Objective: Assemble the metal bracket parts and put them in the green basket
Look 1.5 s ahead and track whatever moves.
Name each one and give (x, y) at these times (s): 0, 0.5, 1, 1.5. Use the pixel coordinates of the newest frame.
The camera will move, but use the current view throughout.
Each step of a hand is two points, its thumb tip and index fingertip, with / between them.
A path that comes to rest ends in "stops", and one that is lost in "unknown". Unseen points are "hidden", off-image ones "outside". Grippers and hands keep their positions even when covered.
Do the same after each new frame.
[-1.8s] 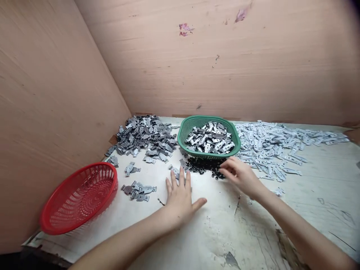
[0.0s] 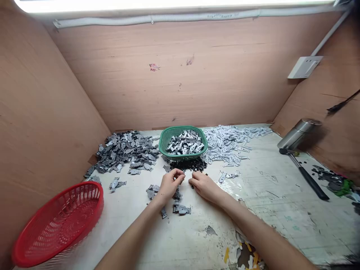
single grey metal plate: (177, 178) (178, 171) (195, 174) (202, 183)
small black roller pin: (191, 184) (189, 181) (198, 172) (206, 170)
left hand: (184, 175)/(184, 177) (182, 173)/(184, 167) (196, 175)/(196, 170) (201, 180)/(202, 180)
right hand: (194, 182)/(191, 185) (187, 185)/(186, 182) (200, 175)/(198, 173) (208, 170)/(208, 171)

